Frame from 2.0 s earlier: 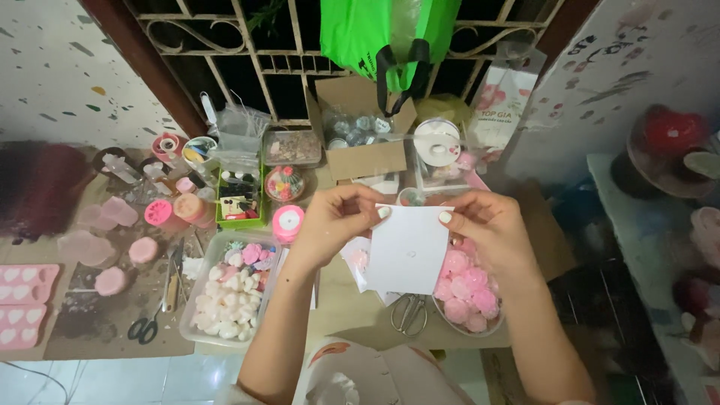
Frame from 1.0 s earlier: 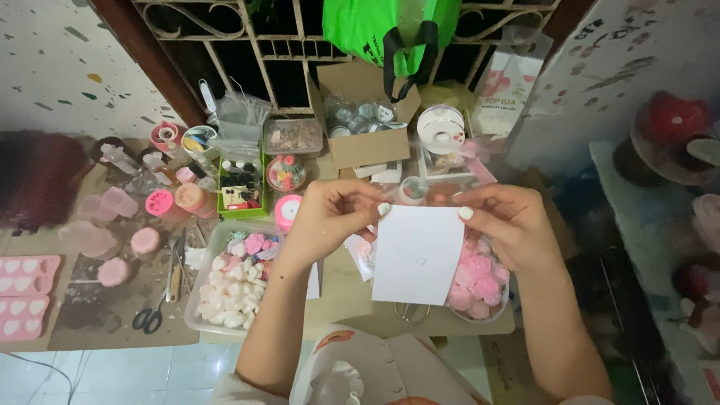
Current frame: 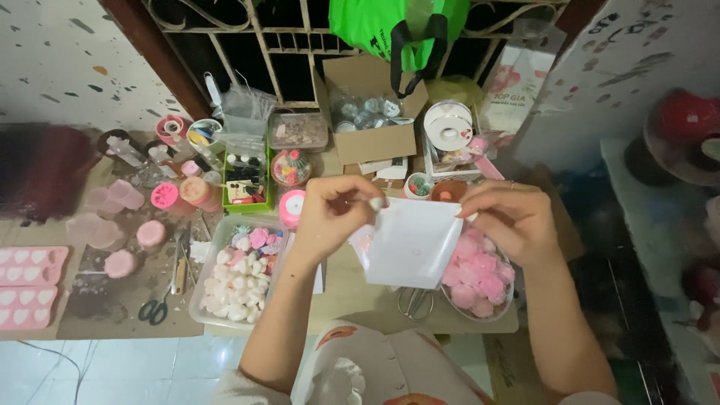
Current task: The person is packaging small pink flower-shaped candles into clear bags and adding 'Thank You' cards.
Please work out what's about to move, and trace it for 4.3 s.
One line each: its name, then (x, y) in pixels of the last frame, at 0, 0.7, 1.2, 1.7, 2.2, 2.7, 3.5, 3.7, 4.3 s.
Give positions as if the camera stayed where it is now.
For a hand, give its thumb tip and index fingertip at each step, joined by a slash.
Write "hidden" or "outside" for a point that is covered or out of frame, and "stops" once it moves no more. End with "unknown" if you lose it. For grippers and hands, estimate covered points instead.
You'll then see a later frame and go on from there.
bagged thank-you card with pink flower candle: (413, 243) (421, 217) (419, 211) (424, 209) (426, 241) (408, 242) (388, 293) (375, 260) (368, 279)
left hand: (371, 207)/(380, 203) (408, 198)/(387, 178) (406, 190)/(384, 164) (400, 219)/(410, 197) (412, 243)/(437, 231) (367, 230)/(384, 226) (373, 293)/(375, 284) (351, 271)/(361, 262) (338, 272)/(345, 275)
right hand: (477, 220)/(466, 213) (436, 200)/(461, 177) (425, 226)/(459, 170) (447, 227)/(469, 170) (458, 226)/(452, 208) (441, 204)/(433, 214) (415, 272)/(403, 273) (417, 253)/(398, 253) (386, 274)/(380, 267)

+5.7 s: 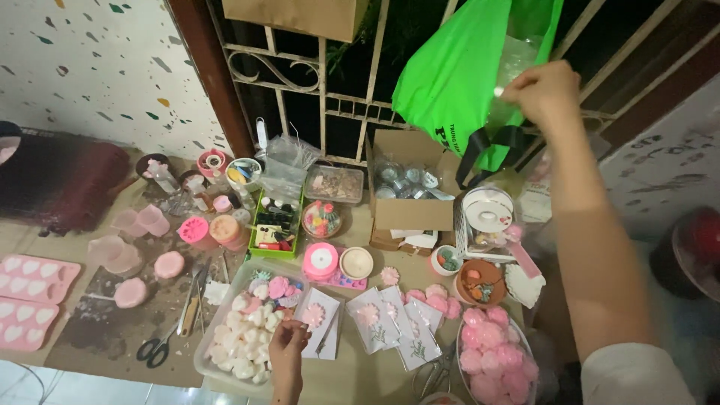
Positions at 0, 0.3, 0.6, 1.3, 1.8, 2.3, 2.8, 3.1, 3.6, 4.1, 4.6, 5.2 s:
thank-you card with pink flower candle: (316, 318) (316, 318) (316, 318) (316, 318) (316, 318) (316, 318) (318, 313) (337, 297) (320, 308) (317, 317) (322, 317) (309, 323)
clear cellophane bag: (509, 79) (555, 99) (416, 315) (413, 342) (332, 384) (208, 389) (212, 356) (221, 347) (249, 342) (261, 352) (258, 364) (255, 363)
left hand: (301, 326)/(302, 326) (324, 308)/(325, 302) (410, 310)/(413, 283) (405, 333)/(397, 333) (327, 358)/(317, 323) (215, 345)/(226, 328) (214, 331)/(217, 326) (235, 334)/(237, 328) (253, 335)/(257, 326) (262, 345)/(268, 336) (268, 341)/(276, 337) (267, 344)/(278, 329)
right hand: (509, 92)/(521, 88) (575, 84)/(570, 85) (459, 275)/(454, 278) (434, 338)/(426, 310) (359, 362)/(344, 346) (326, 295)/(324, 290) (348, 304)/(349, 296) (378, 302)/(379, 288) (384, 298)/(382, 284) (386, 293)/(387, 282) (387, 293)/(387, 283) (370, 296)/(364, 285)

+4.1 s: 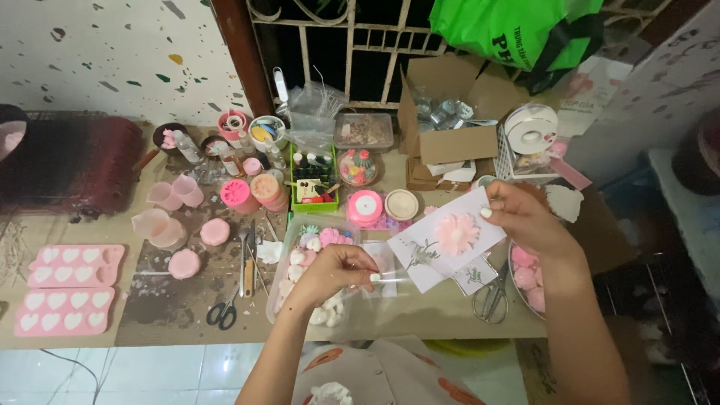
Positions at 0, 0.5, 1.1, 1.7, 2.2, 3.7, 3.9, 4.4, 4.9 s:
thank-you card with pink flower candle: (448, 239) (455, 238) (437, 247) (427, 254) (416, 267) (431, 257) (437, 255) (443, 263) (426, 262)
clear cellophane bag: (371, 287) (371, 298) (372, 295) (382, 291) (396, 281) (421, 247) (427, 245) (433, 250) (419, 249)
left hand: (372, 280)/(373, 272) (376, 276)/(380, 272) (380, 278)/(384, 263) (389, 265)/(396, 259) (399, 256)/(402, 251) (427, 227)/(427, 218) (425, 225)/(427, 216) (420, 236)/(418, 229) (415, 219)/(413, 215)
right hand: (486, 215)/(485, 205) (488, 215)/(486, 205) (468, 222)/(459, 212) (452, 227)/(445, 218) (439, 243)/(434, 232) (464, 249)/(465, 222) (461, 242)/(464, 236) (482, 252)/(470, 240) (450, 264)/(447, 247)

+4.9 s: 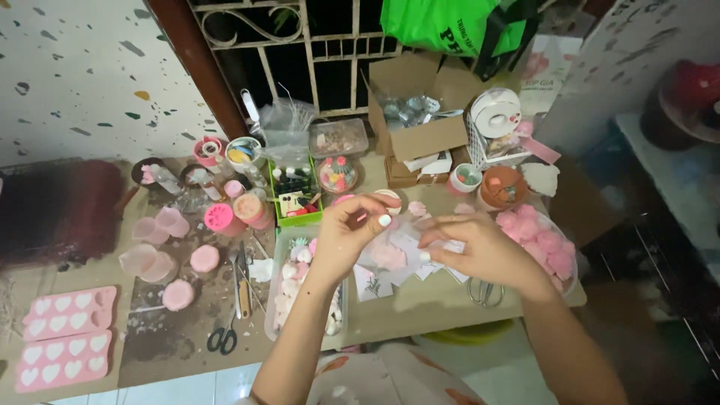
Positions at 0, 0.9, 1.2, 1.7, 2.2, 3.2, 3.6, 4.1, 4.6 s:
thank-you card with pink flower candle: (390, 255) (406, 262) (412, 256) (409, 246) (405, 249) (417, 266) (425, 261) (493, 243) (545, 239)
clear cellophane bag: (396, 245) (408, 230) (416, 226) (410, 214) (407, 218) (422, 237) (432, 243) (494, 236) (548, 230)
left hand: (387, 217)/(385, 214) (386, 224)/(410, 228) (386, 225)/(385, 220) (371, 216)/(372, 217) (374, 221)/(373, 225) (390, 228)/(388, 221) (415, 226)/(417, 209) (483, 244)/(502, 207) (528, 236)/(538, 201)
right hand: (428, 255)/(423, 240) (448, 230)/(443, 235) (451, 236)/(450, 233) (442, 245)/(441, 247) (444, 248)/(442, 252) (457, 265)/(454, 263) (466, 264)/(468, 260) (514, 219)/(520, 203) (604, 187)/(609, 181)

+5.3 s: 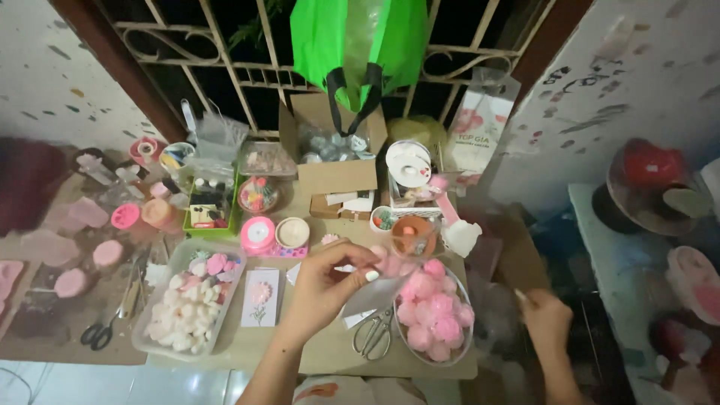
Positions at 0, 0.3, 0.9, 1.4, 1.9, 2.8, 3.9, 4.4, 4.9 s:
thank-you card with pink flower candle: (371, 296) (385, 298) (376, 279) (364, 261) (357, 251) (356, 271) (356, 243) (353, 237) (357, 234)
clear cellophane bag: (376, 285) (389, 284) (376, 269) (364, 258) (357, 251) (356, 271) (356, 243) (353, 237) (357, 234)
left hand: (370, 276)/(372, 265) (377, 272)/(377, 260) (340, 246)/(342, 232) (323, 223)/(324, 216) (301, 223)/(310, 218) (303, 228)/(312, 224) (344, 221)/(322, 208) (340, 219)/(318, 208) (343, 216)/(321, 200)
right hand: (526, 308)/(529, 307) (435, 292)/(432, 265) (413, 239)/(415, 233) (415, 236)/(413, 226) (419, 238)/(414, 230) (420, 246)/(413, 239) (369, 229)/(393, 213) (359, 246)/(393, 211) (359, 254)/(398, 191)

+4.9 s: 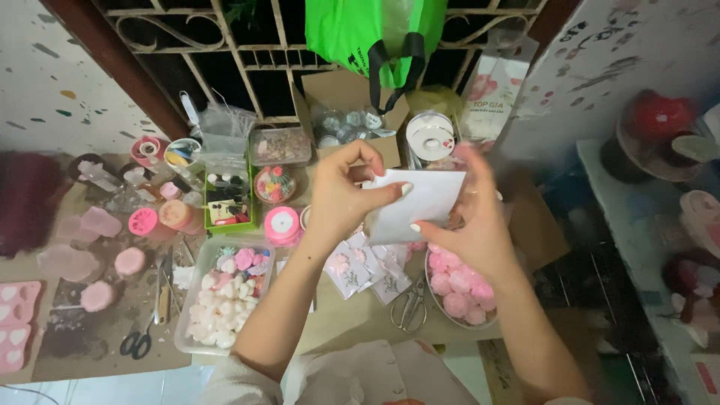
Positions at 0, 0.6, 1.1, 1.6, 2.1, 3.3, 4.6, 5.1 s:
thank-you card with pink flower candle: (414, 207) (412, 196) (400, 219) (392, 221) (376, 230) (347, 251) (347, 251) hidden
clear cellophane bag: (414, 207) (412, 196) (400, 219) (392, 221) (376, 230) (347, 251) (347, 251) hidden
clear cellophane bag: hidden hidden hidden hidden hidden hidden (326, 222) (282, 242)
left hand: (401, 190)/(378, 176) (398, 201)/(397, 187) (374, 205)/(390, 202) (330, 213)/(375, 201) (330, 217)/(360, 208) (228, 282)/(235, 278) (304, 238)/(304, 231) (261, 257)/(255, 257)
right hand: (418, 227)/(456, 158) (421, 209)/(424, 175) (454, 216)/(454, 153) (426, 188)/(419, 190) (413, 196)/(403, 204) (419, 21)/(414, 1) (357, 204)/(359, 174) (316, 217)/(309, 216)

